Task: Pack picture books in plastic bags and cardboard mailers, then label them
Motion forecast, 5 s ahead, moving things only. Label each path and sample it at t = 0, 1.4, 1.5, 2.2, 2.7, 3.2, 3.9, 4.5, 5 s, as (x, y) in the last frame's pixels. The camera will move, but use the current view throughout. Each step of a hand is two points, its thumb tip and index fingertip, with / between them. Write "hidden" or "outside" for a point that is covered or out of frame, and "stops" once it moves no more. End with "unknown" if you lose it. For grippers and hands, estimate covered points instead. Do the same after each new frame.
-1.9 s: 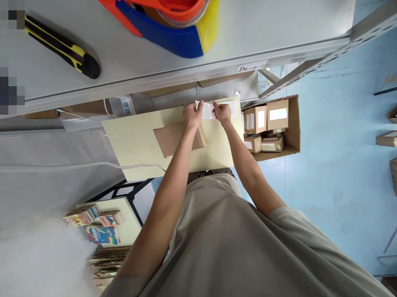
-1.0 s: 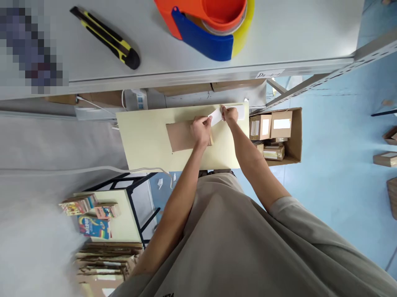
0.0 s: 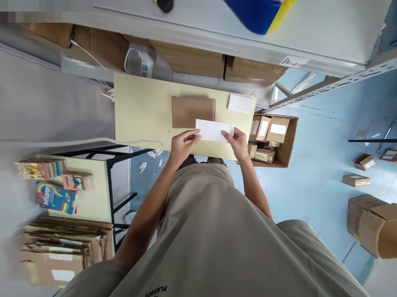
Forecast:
white adhesive label: (215, 131) (97, 128) (87, 129) (74, 145) (68, 132) (39, 131) (91, 127) outside (97, 122)
label backing paper: hidden hidden hidden hidden hidden hidden (105, 127) (58, 128) hidden
left hand: (200, 136)/(200, 131) (93, 126)/(98, 124) (89, 124)/(94, 123) (101, 130)/(107, 132) (91, 122)/(97, 123) (22, 150)/(54, 142) (65, 119)/(76, 125) outside/(14, 134) (100, 140)/(112, 136)
right hand: (222, 130)/(223, 133) (81, 127)/(112, 132) (57, 129)/(96, 133) outside/(46, 145) (16, 148)/(38, 152) (26, 145)/(44, 148) (104, 126)/(121, 130) (25, 100)/(67, 111) (90, 124)/(118, 118)

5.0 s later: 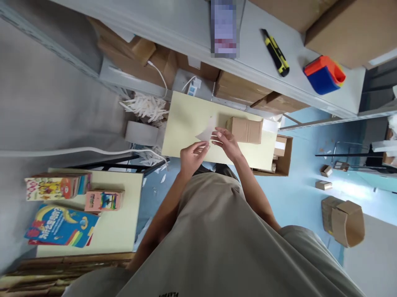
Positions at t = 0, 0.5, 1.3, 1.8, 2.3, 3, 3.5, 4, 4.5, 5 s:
white adhesive label: (207, 131) (249, 143) (241, 132) (236, 131) (238, 130) (238, 130) (241, 128) (237, 128) (239, 136) (272, 157)
small brown cardboard mailer: (245, 130) (245, 130) (245, 130) (245, 130) (245, 130) (245, 130) (245, 130) (245, 130) (249, 136) (278, 158)
left hand: (209, 145)/(208, 143) (245, 150)/(245, 151) (239, 134)/(235, 136) (233, 134)/(232, 135) (233, 133)/(232, 135) (234, 133)/(235, 135) (235, 134)/(235, 136) unknown
right hand: (218, 132)/(216, 130) (266, 141)/(264, 141) (261, 128)/(259, 131) (252, 128)/(250, 129) (249, 133)/(249, 134) (241, 129)/(242, 132) (236, 130)/(238, 130) (239, 135)/(243, 132) (257, 145)/(260, 142) (285, 168)/(281, 168)

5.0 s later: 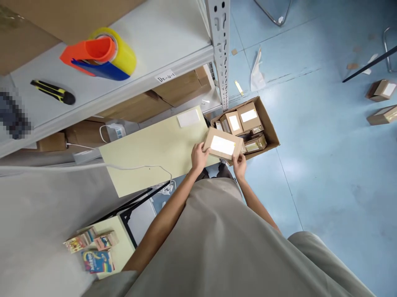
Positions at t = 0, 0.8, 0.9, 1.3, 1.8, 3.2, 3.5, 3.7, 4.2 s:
small brown cardboard mailer: (223, 145) (231, 150) (231, 150) hidden hidden hidden hidden hidden hidden
small picture book with yellow front and blue back: (76, 244) (76, 244) (76, 244) (76, 244) (76, 244) (73, 249) (82, 244) (91, 238) (111, 215)
left hand: (209, 149)/(206, 144) (206, 134)/(206, 129) (202, 146)/(202, 141) (163, 176)/(167, 171) (100, 242)/(97, 238) (85, 243)/(86, 243) (91, 241)/(92, 240) (100, 238)/(101, 236) (116, 218)/(118, 213)
right hand: (233, 155)/(235, 153) (234, 146)/(234, 146) (233, 148)/(234, 149) (189, 159)/(193, 158) (100, 232)/(108, 221) (80, 247)/(79, 244) (85, 240)/(85, 239) (91, 235)/(90, 234) (111, 216)/(111, 212)

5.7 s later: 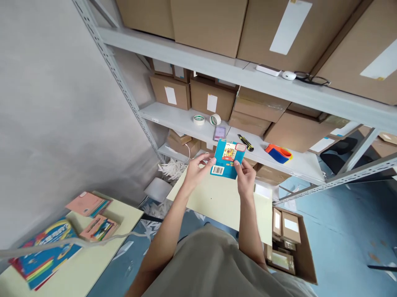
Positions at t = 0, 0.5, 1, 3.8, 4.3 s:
small picture book with yellow front and blue back: (228, 159) (233, 146) (232, 155) (195, 171) (195, 171)
white tape roll with green core: (215, 120) (215, 120) (215, 120) hidden (206, 114)
left hand: (217, 159)/(215, 157) (225, 157)/(224, 157) (219, 156)/(218, 153) (203, 119)/(205, 115) (192, 122)/(194, 118)

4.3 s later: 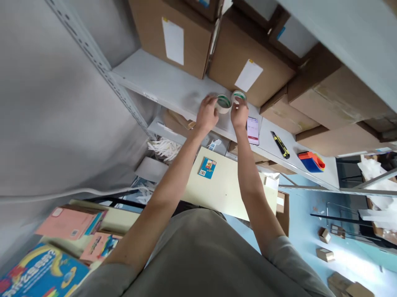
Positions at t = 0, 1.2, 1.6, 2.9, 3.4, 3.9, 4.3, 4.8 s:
translucent white plastic wrapping strip: hidden (173, 173) (178, 174) (171, 173) (166, 172) (173, 160) (227, 175) (261, 193)
left hand: (216, 109)/(219, 101) (174, 183)/(175, 181) (179, 184)/(180, 183) (177, 182)/(170, 181) (169, 181)/(169, 179) (176, 178)/(173, 171) (224, 195)/(226, 191) (273, 208)/(280, 207)
right hand: (234, 103)/(232, 98) (182, 173)/(182, 172) (187, 174)/(186, 172) (173, 168)/(175, 167) (169, 175)/(171, 171) (186, 153)/(181, 153) (235, 166)/(231, 168) (286, 185)/(280, 186)

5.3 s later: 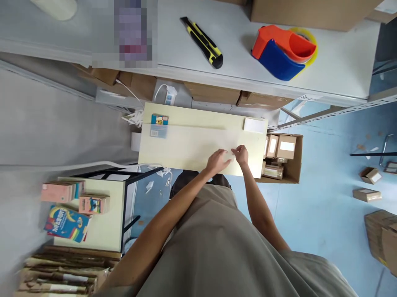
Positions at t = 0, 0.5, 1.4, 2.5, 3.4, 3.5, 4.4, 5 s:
small picture book with yellow front and blue back: (159, 125) (159, 125) (161, 127) hidden (214, 146) stops
translucent white plastic wrapping strip: (192, 145) (188, 145) (187, 144) (187, 144) (187, 144) (187, 144) (183, 140) (179, 141)
left hand: (228, 159)/(229, 153) (190, 156)/(180, 142) (163, 127)/(154, 121) unknown
right hand: (232, 149)/(237, 149) (222, 147)/(221, 147) (167, 140)/(167, 149) (208, 147)/(210, 155) (233, 152)/(233, 154) (233, 152)/(232, 154) (209, 151)/(209, 153) (215, 137)/(220, 139)

